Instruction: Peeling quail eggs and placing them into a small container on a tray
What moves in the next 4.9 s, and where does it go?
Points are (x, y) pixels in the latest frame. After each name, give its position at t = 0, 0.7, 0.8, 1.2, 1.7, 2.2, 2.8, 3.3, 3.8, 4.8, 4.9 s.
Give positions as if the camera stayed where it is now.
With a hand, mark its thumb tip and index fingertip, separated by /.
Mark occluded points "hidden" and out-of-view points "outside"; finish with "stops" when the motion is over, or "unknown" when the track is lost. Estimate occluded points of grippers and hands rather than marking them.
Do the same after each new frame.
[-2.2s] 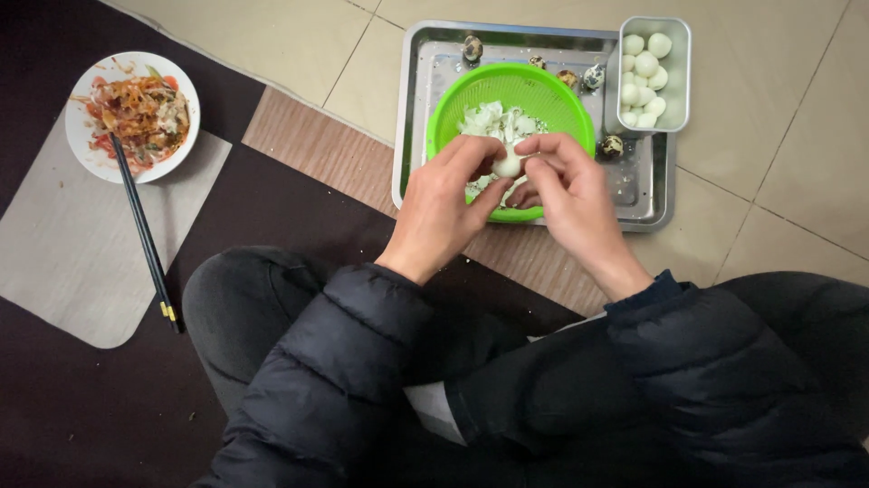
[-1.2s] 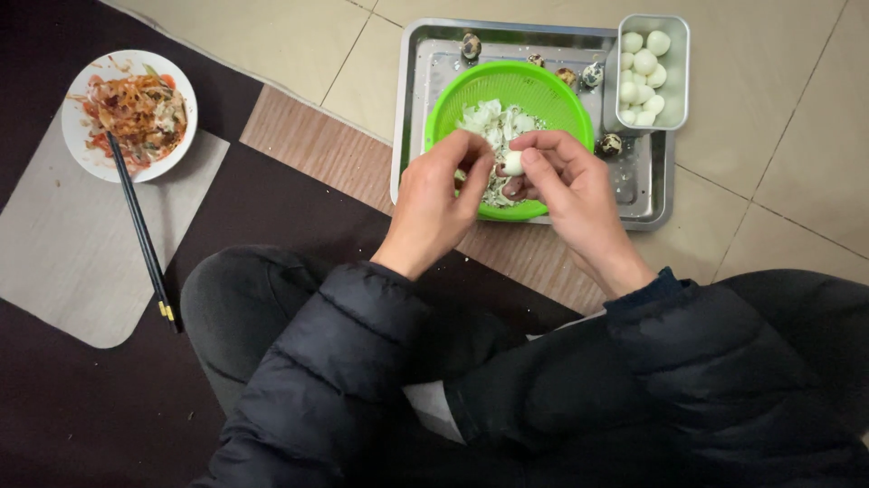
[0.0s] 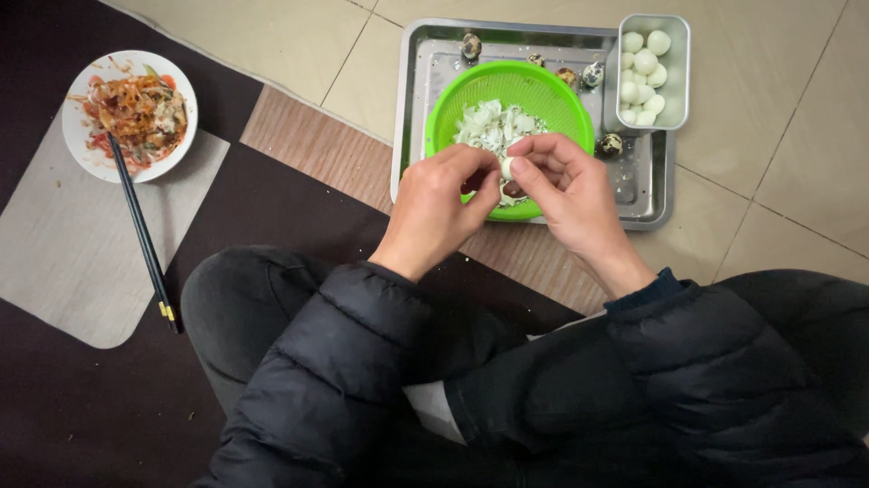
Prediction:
right hand: (511, 164)/(513, 148) (509, 166)/(511, 147) (511, 167)/(510, 149) (512, 168)/(513, 144) (518, 166)/(510, 147) (513, 165)/(510, 145) (510, 167)/(507, 145) (507, 171)/(505, 148) (503, 181)/(500, 153) stops

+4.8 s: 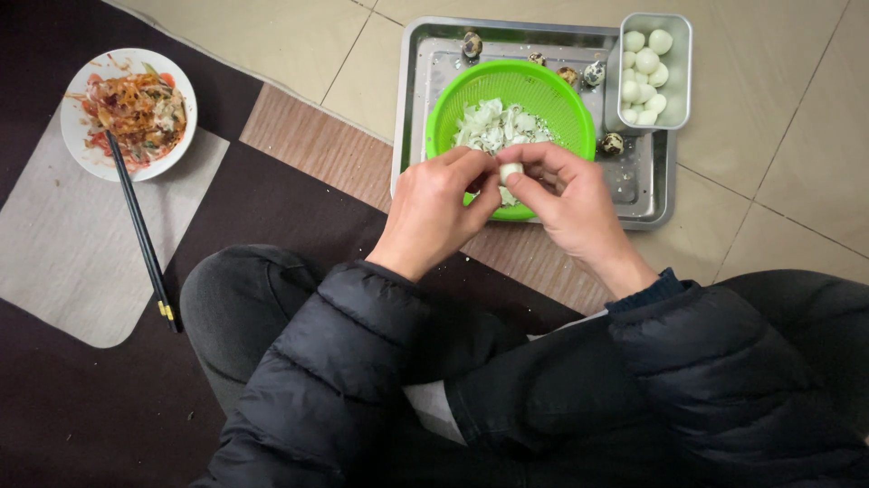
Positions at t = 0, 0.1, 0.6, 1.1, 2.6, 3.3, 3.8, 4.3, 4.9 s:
left hand: (494, 180)/(493, 179) (494, 179)/(495, 175) (496, 180)/(493, 179) (496, 177)/(495, 174) (493, 175)/(492, 174) (494, 175)/(493, 174) (489, 175)/(486, 174) (498, 174)/(496, 171) (510, 173)/(502, 152)
right hand: (504, 182)/(499, 154) (503, 184)/(498, 156) (504, 180)/(499, 154) (504, 175)/(500, 147) (503, 181)/(498, 152) (511, 177)/(502, 149) (510, 176)/(500, 150) (512, 174)/(509, 140) (514, 172)/(510, 140)

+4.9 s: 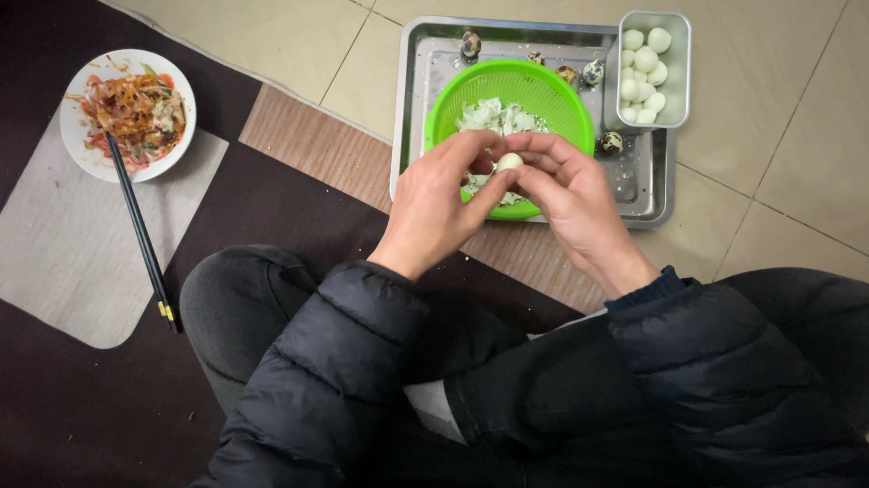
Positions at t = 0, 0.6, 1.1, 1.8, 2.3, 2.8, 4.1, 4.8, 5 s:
left hand: (509, 172)/(500, 151) (496, 157)/(481, 166) (490, 169)/(487, 169) (497, 171)/(498, 167) (491, 167)/(505, 137) (502, 165)/(501, 158) (493, 166)/(498, 165) stops

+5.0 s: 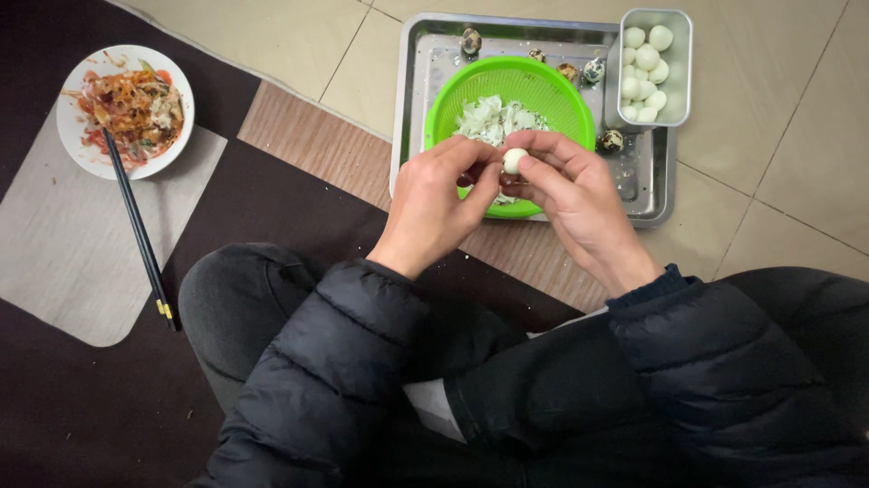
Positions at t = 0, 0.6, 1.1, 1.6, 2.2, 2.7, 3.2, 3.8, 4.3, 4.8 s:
right hand: (519, 159)/(510, 138) (506, 177)/(508, 139) (505, 181)/(508, 145) (506, 184)/(511, 150) (510, 180)/(513, 149) (516, 166)/(518, 143) (505, 176)/(516, 157) (504, 175)/(514, 154) (511, 168)/(518, 146) (506, 174)/(510, 147)

